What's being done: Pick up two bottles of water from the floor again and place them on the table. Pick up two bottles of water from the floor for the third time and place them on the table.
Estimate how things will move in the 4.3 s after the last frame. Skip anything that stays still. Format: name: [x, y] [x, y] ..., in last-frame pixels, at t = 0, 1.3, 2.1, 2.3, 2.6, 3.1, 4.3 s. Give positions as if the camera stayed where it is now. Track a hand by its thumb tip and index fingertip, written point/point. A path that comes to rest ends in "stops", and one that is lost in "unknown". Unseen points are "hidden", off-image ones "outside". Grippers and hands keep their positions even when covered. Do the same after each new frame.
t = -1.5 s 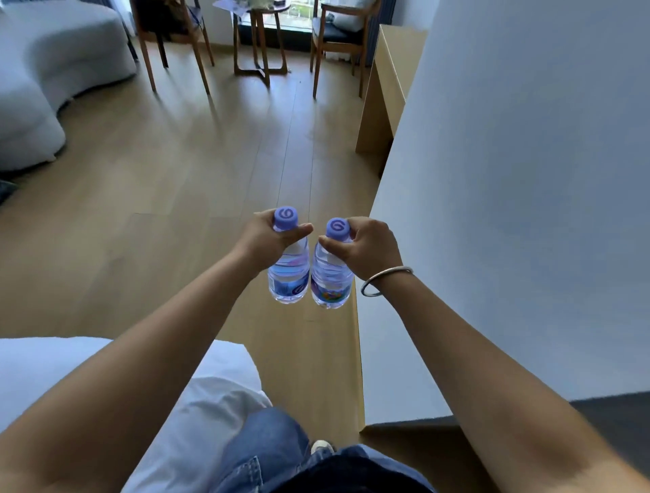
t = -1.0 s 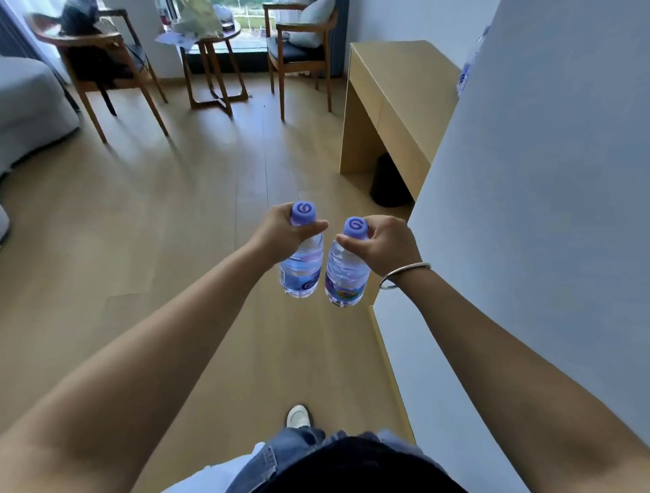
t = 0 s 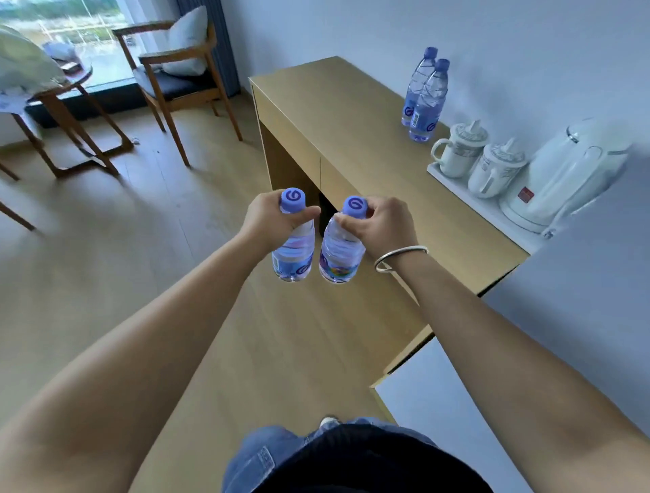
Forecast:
water bottle with blue cap: [294, 240] [389, 113] [386, 118] [386, 118] [386, 118] hidden hidden
water bottle with blue cap: [343, 244] [395, 111] [398, 115] [398, 115] [398, 115] hidden hidden
left hand: [322, 206]/[301, 216] [412, 71]/[396, 76] [381, 137]/[369, 133] [385, 160]/[385, 156] [411, 226]/[418, 228] [387, 477]/[381, 478] unknown
right hand: [337, 213]/[355, 228] [403, 74]/[414, 76] [398, 109]/[415, 118] [411, 139]/[413, 152] [409, 225]/[407, 244] outside unknown

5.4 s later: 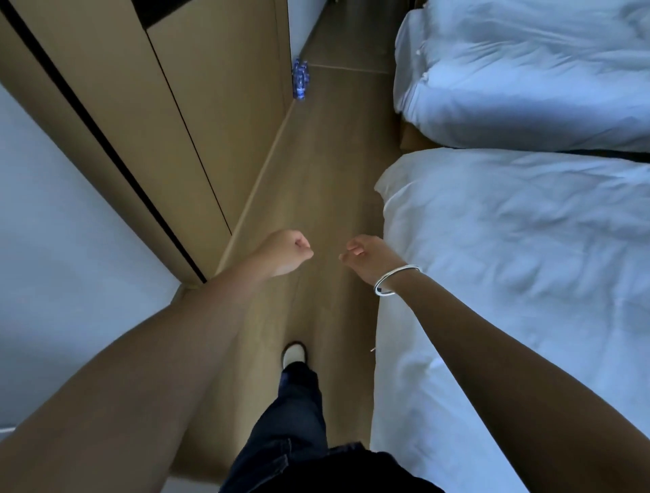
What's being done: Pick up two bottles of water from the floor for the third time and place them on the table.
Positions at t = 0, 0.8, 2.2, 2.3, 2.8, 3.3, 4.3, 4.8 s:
left hand: [312, 250]/[310, 252] [303, 105]/[306, 111] [327, 2]/[326, 4] [326, 2]/[326, 4] outside outside/[319, 0] [312, 14]/[306, 21] [303, 59]/[298, 67]
right hand: [341, 253]/[346, 250] [329, 112]/[331, 114] outside/[341, 2] outside/[341, 2] outside outside [322, 8]/[321, 14] [314, 59]/[312, 62]

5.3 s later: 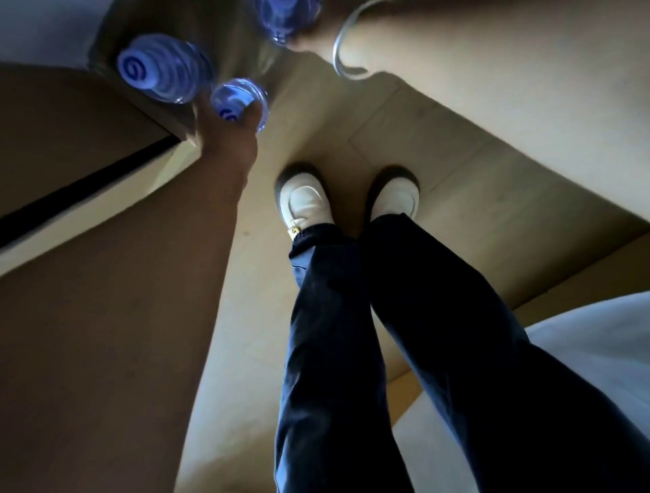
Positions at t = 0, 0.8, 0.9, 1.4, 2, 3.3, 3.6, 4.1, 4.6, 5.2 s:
water bottle with blue cap: [250, 116] [264, 132] [265, 164] hidden hidden outside outside outside outside outside
water bottle with blue cap: [297, 30] [317, 76] [335, 114] hidden hidden outside outside outside outside outside

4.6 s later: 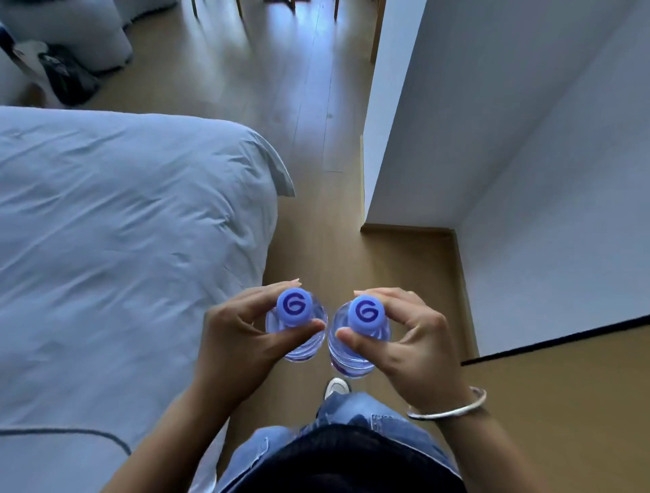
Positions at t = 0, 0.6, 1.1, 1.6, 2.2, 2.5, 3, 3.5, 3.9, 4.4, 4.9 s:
water bottle with blue cap: [297, 326] [290, 106] outside outside outside outside outside outside outside outside outside
water bottle with blue cap: [359, 336] [341, 117] [330, 26] outside outside outside outside outside outside outside outside
left hand: [326, 334]/[313, 284] [309, 101]/[297, 81] outside outside outside outside outside outside outside outside outside
right hand: [337, 333]/[345, 295] [328, 88]/[331, 76] [318, 1]/outside outside outside outside outside outside outside outside outside

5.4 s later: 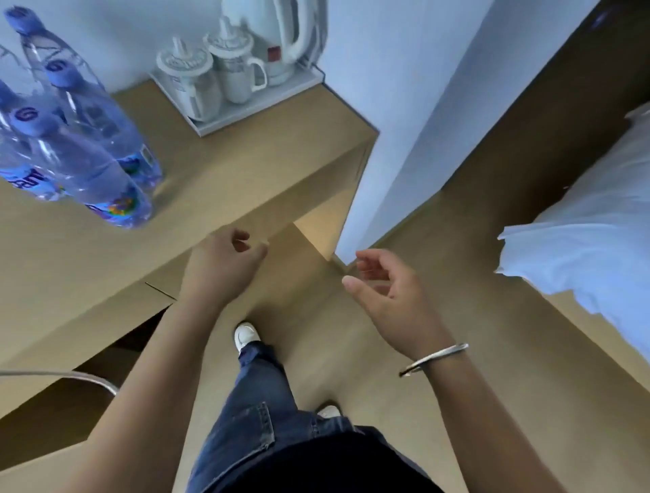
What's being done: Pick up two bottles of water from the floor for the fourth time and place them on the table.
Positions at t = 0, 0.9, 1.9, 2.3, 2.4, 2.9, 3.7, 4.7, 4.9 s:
left hand: [264, 236]/[251, 233] [623, 173]/[608, 166] outside outside outside outside outside outside outside
right hand: [338, 276]/[347, 251] outside outside outside outside outside outside outside outside

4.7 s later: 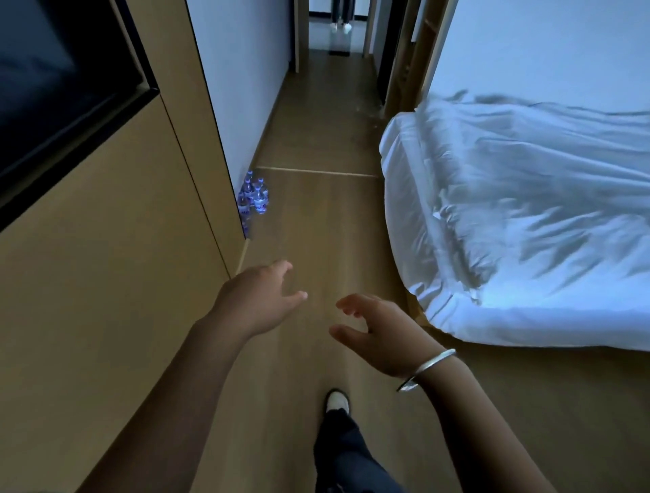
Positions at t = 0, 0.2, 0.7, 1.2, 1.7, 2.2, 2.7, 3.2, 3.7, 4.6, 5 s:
water bottle with blue cap: hidden hidden [259, 198] [259, 198] [259, 198] [259, 198] [259, 198] hidden hidden [283, 123] [322, 142]
water bottle with blue cap: hidden hidden [262, 189] [262, 189] [262, 189] [262, 189] [262, 189] hidden hidden [272, 126] [288, 143]
left hand: [308, 285]/[294, 254] [319, 212]/[304, 191] [300, 146]/[288, 140] [278, 107]/[270, 110] [281, 100]/[274, 104] [263, 127]/[257, 134] [264, 176]/[252, 183] unknown
right hand: [326, 323]/[329, 296] [333, 226]/[335, 215] [310, 140]/[311, 138] [290, 97]/[291, 100] [296, 85]/[295, 88] [271, 107]/[272, 111] [266, 166]/[267, 167] unknown

